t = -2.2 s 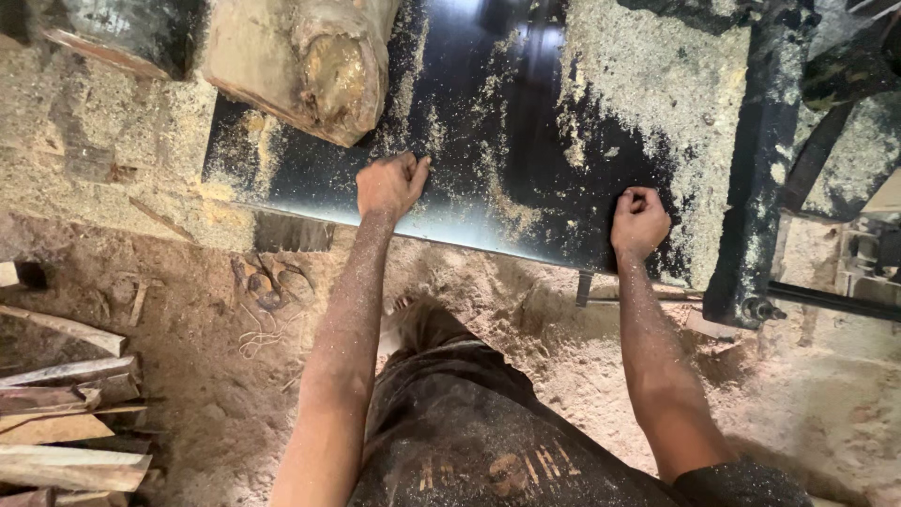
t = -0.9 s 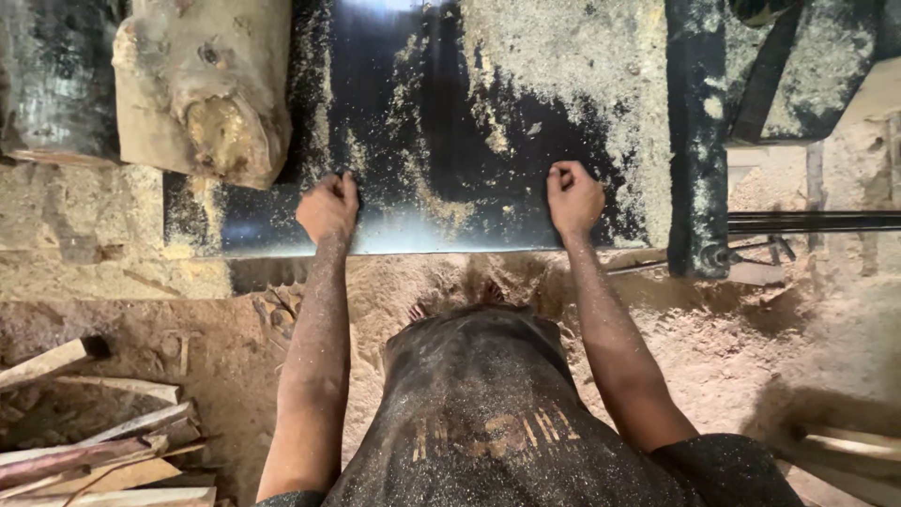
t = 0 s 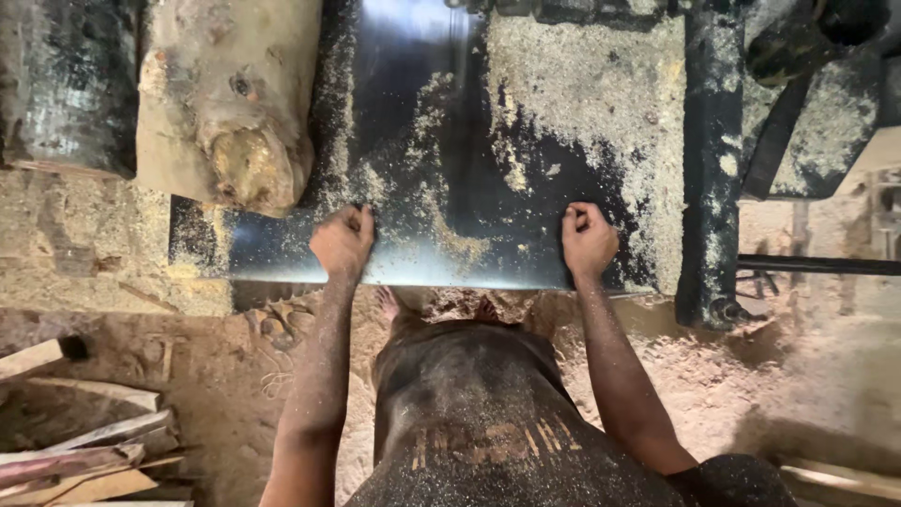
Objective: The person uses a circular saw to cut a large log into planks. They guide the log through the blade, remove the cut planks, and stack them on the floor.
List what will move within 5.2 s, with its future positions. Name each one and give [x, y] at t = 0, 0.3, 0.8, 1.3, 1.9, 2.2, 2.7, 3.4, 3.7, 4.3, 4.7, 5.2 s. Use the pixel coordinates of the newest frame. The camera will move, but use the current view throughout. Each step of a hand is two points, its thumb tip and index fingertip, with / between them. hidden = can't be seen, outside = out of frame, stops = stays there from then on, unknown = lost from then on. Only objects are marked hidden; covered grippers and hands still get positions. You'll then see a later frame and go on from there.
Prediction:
left hand: [366, 208]/[362, 228] [374, 209]/[362, 225] [378, 208]/[365, 226] [394, 179]/[384, 195] [390, 176]/[380, 198] [389, 183]/[379, 206] [391, 163]/[381, 179] [449, 69]/[416, 24] [442, 66]/[415, 27] [439, 77]/[415, 35] [423, 81]/[419, 57] [417, 43]/[417, 49]
right hand: [571, 211]/[574, 208] [565, 206]/[571, 204] [566, 211]/[572, 209] [527, 181]/[535, 184] [530, 177]/[532, 184] [535, 174]/[537, 179] [512, 154]/[516, 158] [483, 134]/[486, 141] [482, 134]/[485, 141] [471, 100]/[473, 110] [418, 39]/[426, 53] [408, 47]/[414, 65]

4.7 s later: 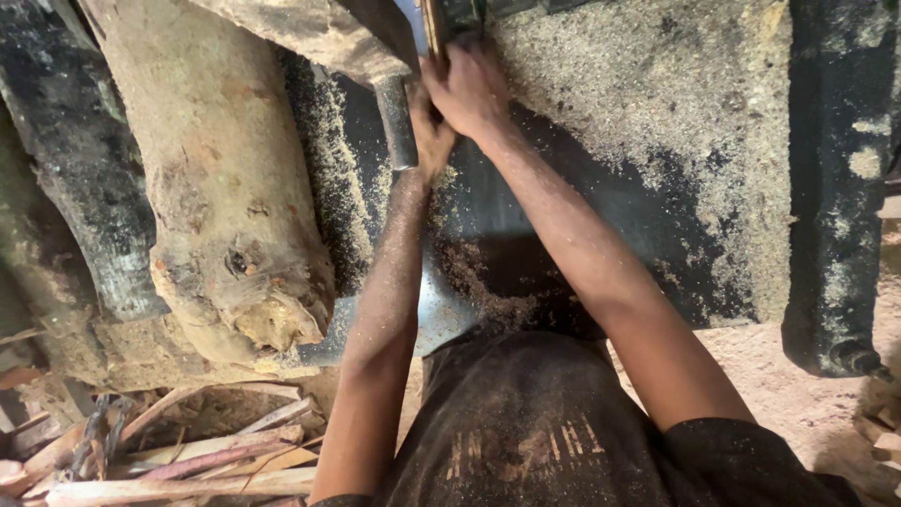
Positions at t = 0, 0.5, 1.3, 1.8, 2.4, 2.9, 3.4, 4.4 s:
pale plank with reddish end: [435, 28] [425, 32] [422, 49] [438, 50] [436, 44] [439, 57] stops
wavy-edged wood slab: [428, 28] [418, 31] [415, 48] [431, 49] [429, 43] [432, 57] stops
left hand: [449, 103]/[434, 72] [427, 80]/[429, 78] [436, 122]/[439, 120] [458, 140]/[446, 132] [449, 142]/[442, 139] [454, 152]/[443, 142] [454, 157]/[445, 144] [453, 167]/[449, 151]
right hand: [426, 61]/[440, 65] [417, 70]/[431, 77] [418, 109]/[440, 105] [432, 118]/[451, 110] [436, 130]/[449, 125] [436, 135]/[454, 128] [439, 140]/[456, 133] [439, 146]/[457, 142]

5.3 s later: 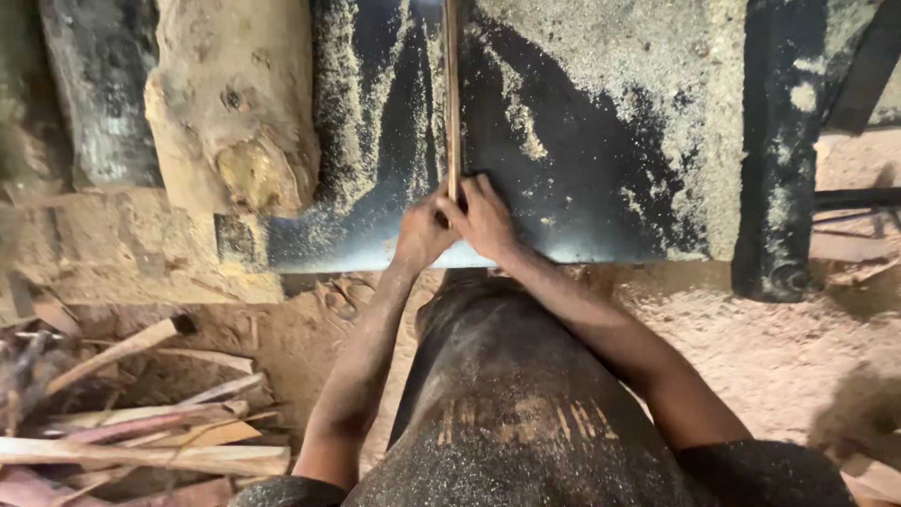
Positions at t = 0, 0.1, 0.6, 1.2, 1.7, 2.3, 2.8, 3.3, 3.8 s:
pale plank with reddish end: [455, 96] [444, 121] [450, 143] [447, 59] hidden hidden hidden hidden outside
wavy-edged wood slab: [449, 96] [438, 121] [444, 145] [398, 145] [398, 148] [451, 154] [373, 173] hidden hidden
left hand: [468, 226]/[450, 184] [472, 251]/[445, 197] [476, 254]/[455, 205] [431, 260]/[428, 244] [429, 246]/[426, 232] [481, 254]/[465, 246] [495, 269]/[498, 257] [144, 271]/[167, 267] [417, 178]/[415, 184]
right hand: [444, 209]/[459, 193] [449, 221]/[456, 201] [462, 215]/[465, 194] [472, 96]/[473, 98] [453, 190]/[454, 179] [489, 200]/[485, 194] [458, 208]/[455, 192] [483, 170]/[489, 163] [460, 80]/[469, 77]

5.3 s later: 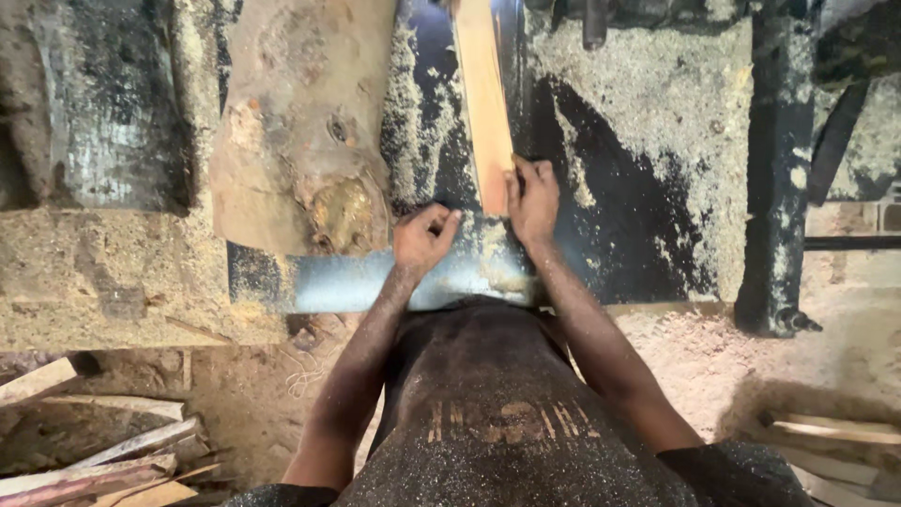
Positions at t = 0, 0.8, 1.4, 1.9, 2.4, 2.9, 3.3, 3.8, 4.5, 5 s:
pale plank with reddish end: [486, 106] hidden hidden hidden hidden [430, 15] [430, 15] [457, 40] [469, 60] [467, 93]
thin wood strip: [466, 106] [456, 213] [47, 374] hidden hidden hidden hidden hidden hidden hidden
left hand: [458, 215]/[449, 220] [475, 235]/[478, 223] [73, 378]/[103, 344] [412, 236]/[415, 232] [445, 208]/[441, 205] [457, 191]/[455, 191] [470, 118]/[452, 101] [487, 93]/[467, 72] [489, 117]/[469, 91] [481, 162]/[464, 134]
right hand: [509, 174]/[517, 157] [521, 258]/[512, 245] [522, 220]/[522, 212] [520, 216]/[520, 212] [519, 209]/[522, 205] [519, 187]/[522, 183] [503, 128]/[507, 126] [495, 94]/[503, 82] [497, 121]/[499, 110] [489, 165]/[491, 152]

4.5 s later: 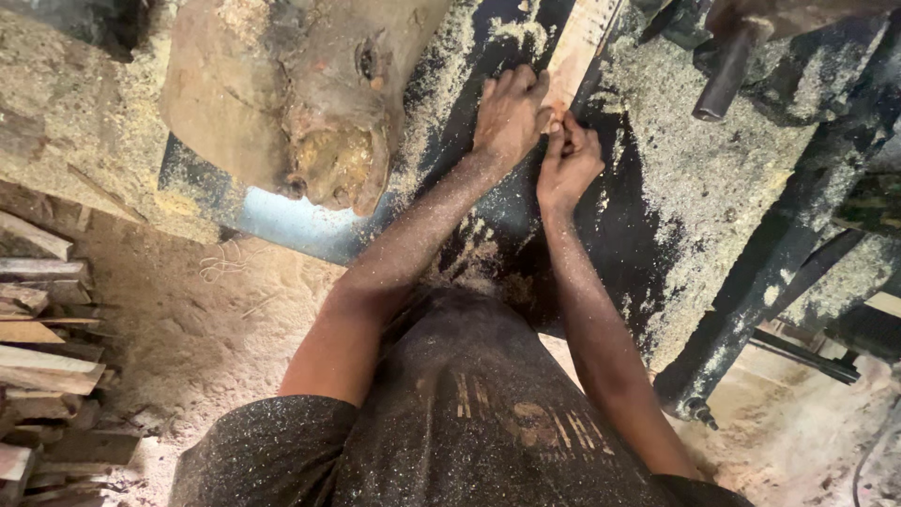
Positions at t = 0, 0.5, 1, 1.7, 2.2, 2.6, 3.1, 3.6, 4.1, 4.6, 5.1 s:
pale plank with reddish end: [577, 56] [559, 95] [535, 124] outside hidden hidden hidden hidden hidden hidden hidden
thin wood sliver: hidden hidden hidden [611, 7] [478, 277] [478, 262] [480, 219] [488, 222] [445, 213] hidden hidden
left hand: [549, 112]/[543, 73] [524, 161]/[520, 122] [488, 222]/[478, 186] [464, 189]/[462, 167] [505, 240]/[503, 209] [480, 275]/[492, 238] [454, 226]/[449, 217] [461, 228]/[457, 221] [434, 253]/[435, 241] [324, 218]/[333, 211] [429, 186]/[420, 187]
right hand: [559, 125]/[566, 112] [534, 173]/[543, 159] [491, 234]/[502, 220] [560, 98]/[578, 65] [552, 249]/[557, 245] [558, 241]/[562, 236] [556, 239]/[557, 233] [561, 234]/[563, 228] [557, 237]/[562, 229] [542, 247]/[550, 236] [553, 245]/[556, 237]

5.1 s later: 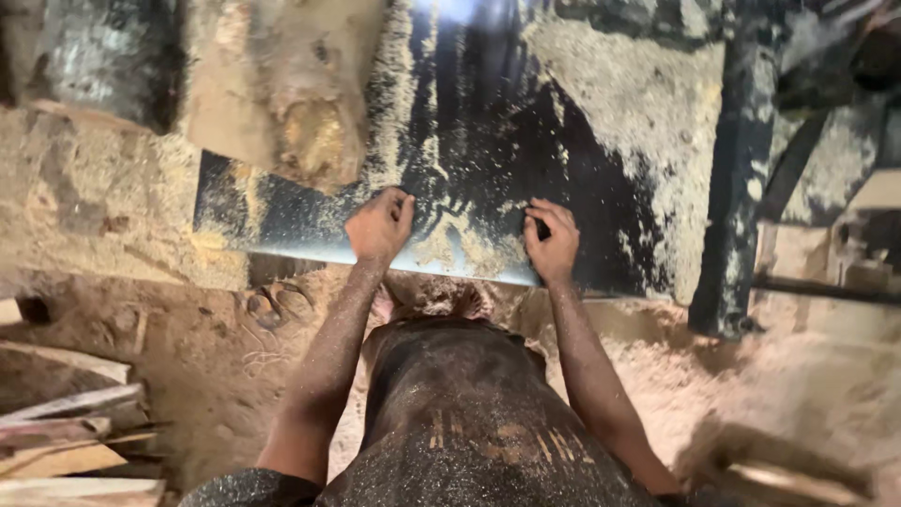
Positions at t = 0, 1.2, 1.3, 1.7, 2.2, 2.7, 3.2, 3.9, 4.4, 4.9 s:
left hand: [409, 199]/[402, 203] [397, 198]/[389, 201] [397, 199]/[389, 203] [398, 201]/[391, 206] [395, 199]/[388, 201] [422, 220]/[404, 234] [471, 253]/[459, 260] [489, 260]/[477, 264] [489, 240]/[476, 251] [489, 229]/[477, 237]
right hand: [531, 217]/[531, 210] [531, 221]/[529, 214] [531, 223]/[529, 215] [531, 222]/[531, 215] [530, 221]/[528, 213] [533, 221]/[532, 214] [534, 222]/[532, 214] [622, 151]/[620, 147] outside [710, 85]/[698, 80]

